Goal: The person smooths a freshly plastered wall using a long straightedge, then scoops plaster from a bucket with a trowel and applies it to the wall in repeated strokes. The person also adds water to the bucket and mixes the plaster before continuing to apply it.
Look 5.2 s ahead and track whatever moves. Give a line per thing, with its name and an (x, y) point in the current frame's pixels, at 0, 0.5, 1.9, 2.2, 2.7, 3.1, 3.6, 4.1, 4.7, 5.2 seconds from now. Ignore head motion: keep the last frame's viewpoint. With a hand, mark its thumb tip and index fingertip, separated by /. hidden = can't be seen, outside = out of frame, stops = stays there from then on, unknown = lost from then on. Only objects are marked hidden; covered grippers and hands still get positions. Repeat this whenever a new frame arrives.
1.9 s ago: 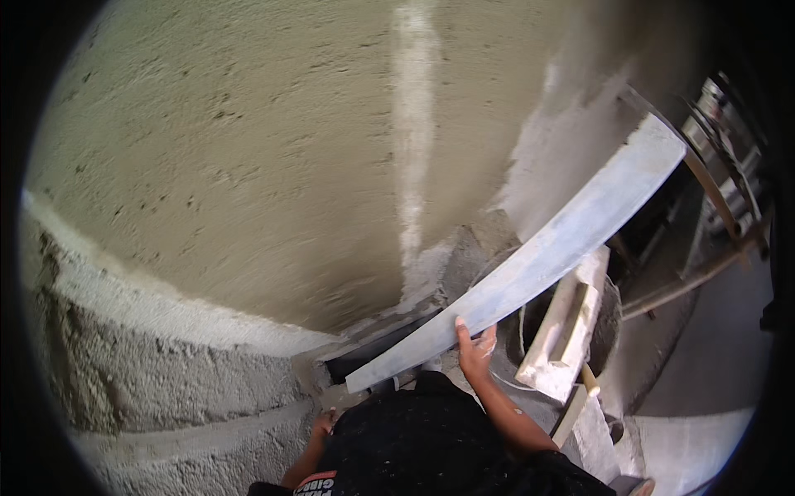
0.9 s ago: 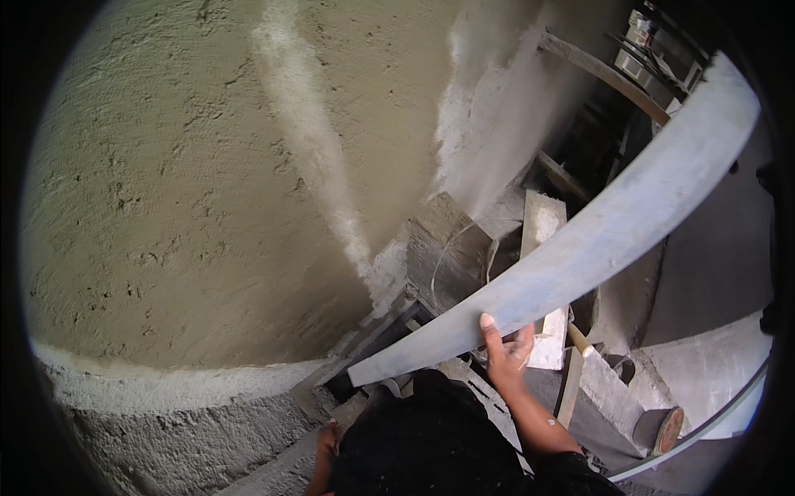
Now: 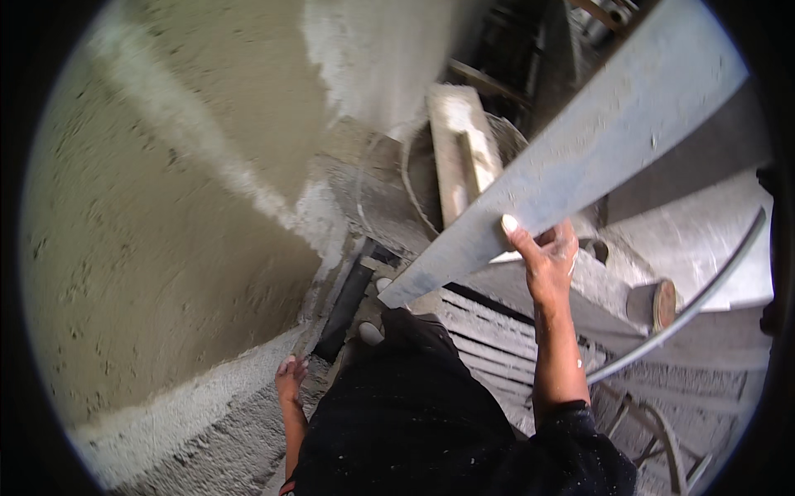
aluminium straightedge: (547, 186) (627, 295) (613, 307) (608, 296) (598, 289) (591, 289) stops
left hand: (292, 358)/(295, 357) (293, 370)/(294, 370) (276, 360)/(274, 360) (282, 352)/(279, 351) (279, 351)/(275, 351) (278, 354)/(275, 354) (281, 372)/(280, 368) (334, 367)/(331, 364) (225, 401)/(218, 397) (200, 407)/(196, 406)
right hand: (507, 228)/(525, 215) (629, 318)/(654, 284) (563, 330)/(573, 325) (567, 320)/(574, 318) (559, 324)/(565, 316) (550, 326)/(558, 320) (567, 327)/(572, 326) (523, 290)/(514, 297) (474, 331)/(481, 330) (412, 314)/(417, 303)

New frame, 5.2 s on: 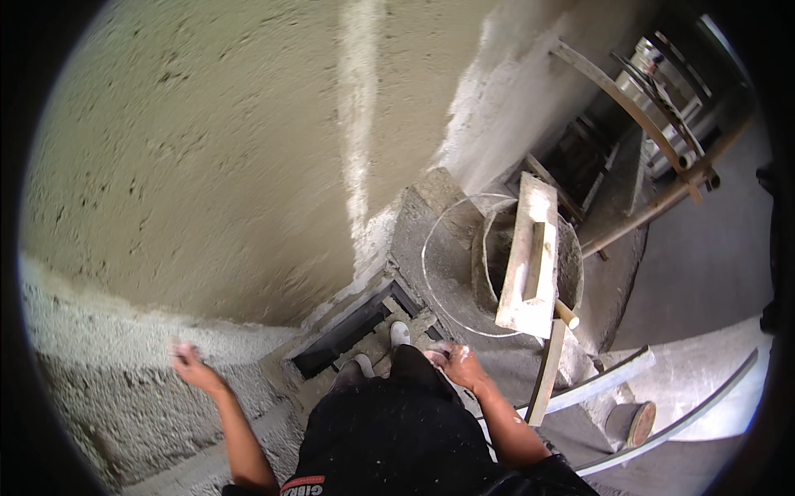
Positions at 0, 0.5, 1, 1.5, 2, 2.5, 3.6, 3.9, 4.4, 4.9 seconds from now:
wooden plastering float: (532, 258) (532, 258) (637, 285) (606, 378) (636, 383) (605, 323) (544, 208) (555, 193) (561, 198) (560, 186)
wooden-handled trowel: (563, 311) (563, 311) (563, 311) (563, 311) (563, 311) hidden (537, 286) (579, 281) (635, 195) (564, 257)
left hand: (187, 346)/(182, 343) (315, 371)/(311, 364) (285, 359)/(285, 356) (267, 351)/(268, 350) (289, 356)/(288, 352) (470, 310)/(474, 301) (522, 234)/(513, 212) (518, 213)/(506, 185) (528, 208)/(517, 180) (533, 195)/(517, 172)
right hand: (436, 356)/(441, 349) (523, 265)/(554, 256) (640, 310)/(639, 296) (613, 394)/(607, 389) (626, 411)/(624, 400) (599, 335)/(591, 323) (539, 300)/(544, 296) (583, 307)/(588, 302) (639, 235)/(632, 230) (579, 295)/(580, 280)

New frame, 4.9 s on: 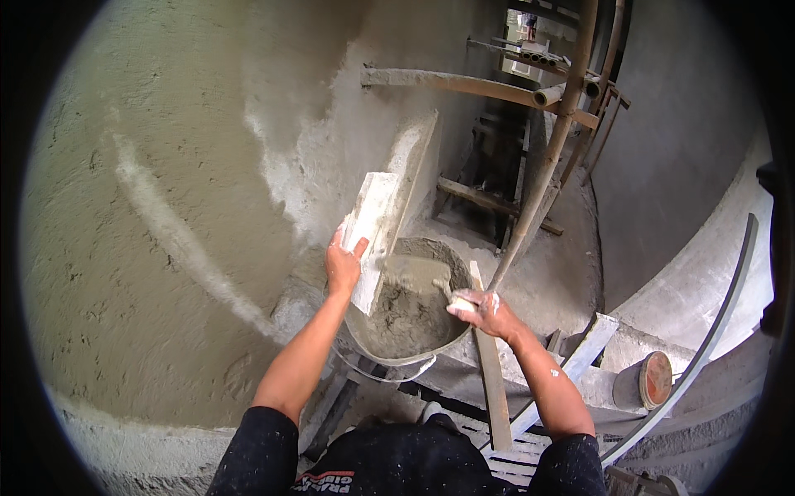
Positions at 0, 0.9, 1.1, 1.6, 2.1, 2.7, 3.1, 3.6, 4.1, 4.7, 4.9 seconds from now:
wooden plastering float: (395, 213) (382, 230) (388, 242) (391, 246) hidden hidden hidden hidden (355, 218) hidden hidden
wooden-handled trowel: (431, 279) (464, 159) (478, 142) (473, 144) (391, 222) (434, 199) (383, 245) (423, 229) (386, 255) (437, 278) (439, 262)
left hand: (365, 239)/(346, 225) (343, 262)/(364, 259) (350, 269)/(371, 268) (351, 263)/(371, 261) unknown
right hand: (454, 311)/(458, 293) (479, 195)/(481, 202) (486, 171)/(487, 187) (480, 172)/(485, 178) (417, 258)/(427, 244) (449, 229)/(458, 229) (415, 277)/(423, 262) (440, 260)/(449, 247) (417, 292)/(428, 278) (454, 320)/(460, 309) (442, 313)/(450, 296)

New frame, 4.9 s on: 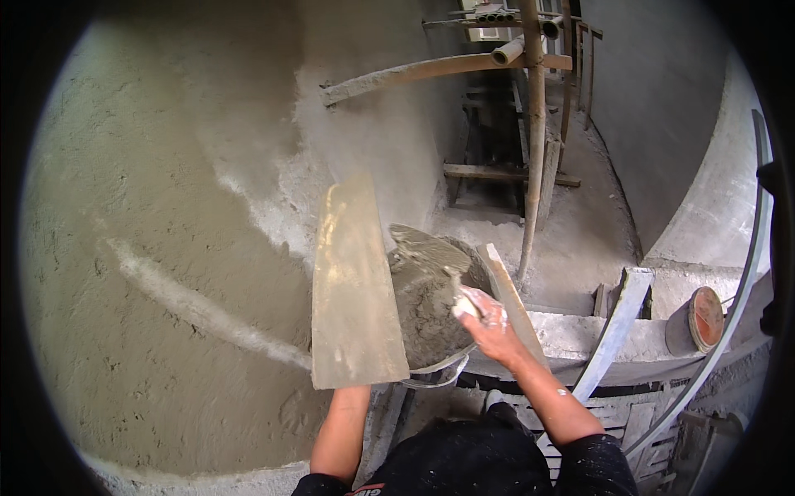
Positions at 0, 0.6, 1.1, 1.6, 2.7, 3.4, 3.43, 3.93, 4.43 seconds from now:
wooden plastering float: hidden hidden hidden hidden (335, 327) (352, 349) (354, 345) (483, 212) (724, 291)
wooden-handled trowel: (441, 263) (439, 325) (387, 352) (457, 396) (415, 230) (451, 316) (452, 318) (456, 319) (461, 321)
right hand: (456, 314)/(463, 293) (451, 370)/(459, 349) (422, 372)/(422, 379) (444, 410)/(444, 384) (425, 325)/(441, 294) (460, 315)/(468, 314) (457, 315)/(465, 314) (423, 347)/(486, 318) (708, 316)/(711, 312)

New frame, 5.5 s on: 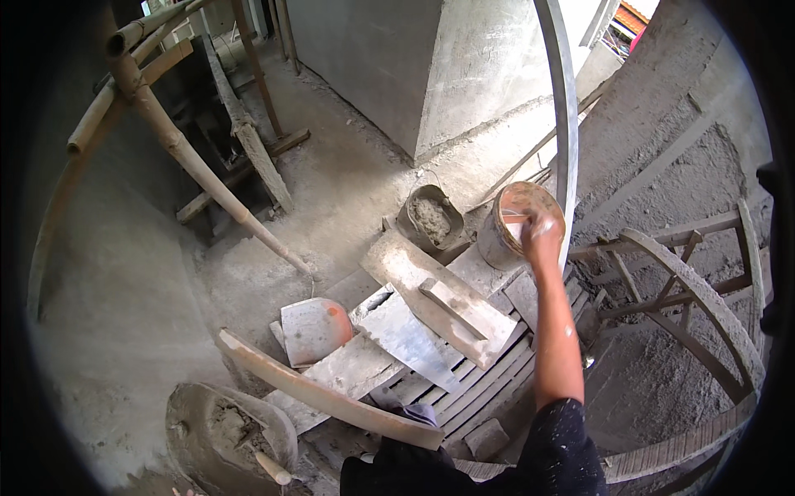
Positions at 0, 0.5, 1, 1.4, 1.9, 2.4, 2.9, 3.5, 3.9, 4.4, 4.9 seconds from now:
orange plastic scoop: (515, 223) (520, 224) (523, 227) (544, 206) (368, 292) (220, 417) (232, 396) (300, 362) (217, 423) (212, 403) (540, 191)
left hand: (200, 495)/(175, 488) outside/(170, 491) outside outside (245, 495)/(234, 490) (256, 488)/(247, 477) (260, 488)/(248, 478) (254, 491)/(248, 480) (252, 494)/(251, 483) (255, 494)/(253, 483) outside/(250, 495)
right hand: (528, 220)/(524, 213) (530, 211)/(533, 212) (525, 212)/(527, 213) (568, 203)/(564, 198) (402, 271)/(389, 265) (209, 412)/(206, 399) (239, 400)/(236, 386) (307, 357)/(304, 338) (210, 416)/(204, 407) (208, 399)/(206, 388) (567, 195)/(570, 189)

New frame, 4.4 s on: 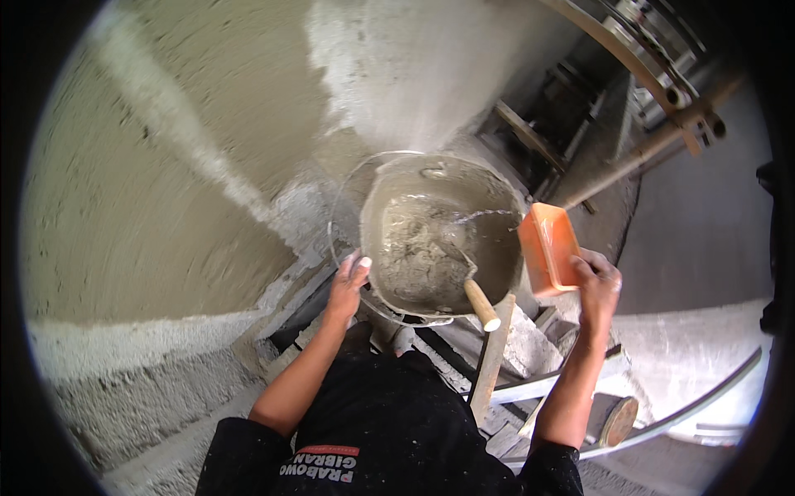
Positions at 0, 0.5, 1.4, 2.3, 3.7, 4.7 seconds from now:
wooden-handled trowel: (470, 275) (470, 275) (470, 275) (465, 255) (470, 233) (455, 249)
orange plastic scoop: (550, 249) (654, 416) hidden hidden hidden hidden
left hand: (366, 262)/(363, 251) (323, 250)/(319, 238) (359, 261)/(352, 249) (385, 271)/(373, 244) (395, 270)/(381, 244) (389, 262)/(374, 243)
right hand: (578, 259)/(577, 252) (657, 430)/(656, 431) (486, 302)/(500, 291) (454, 287)/(457, 283) (465, 266)/(472, 267) (452, 272)/(462, 265)

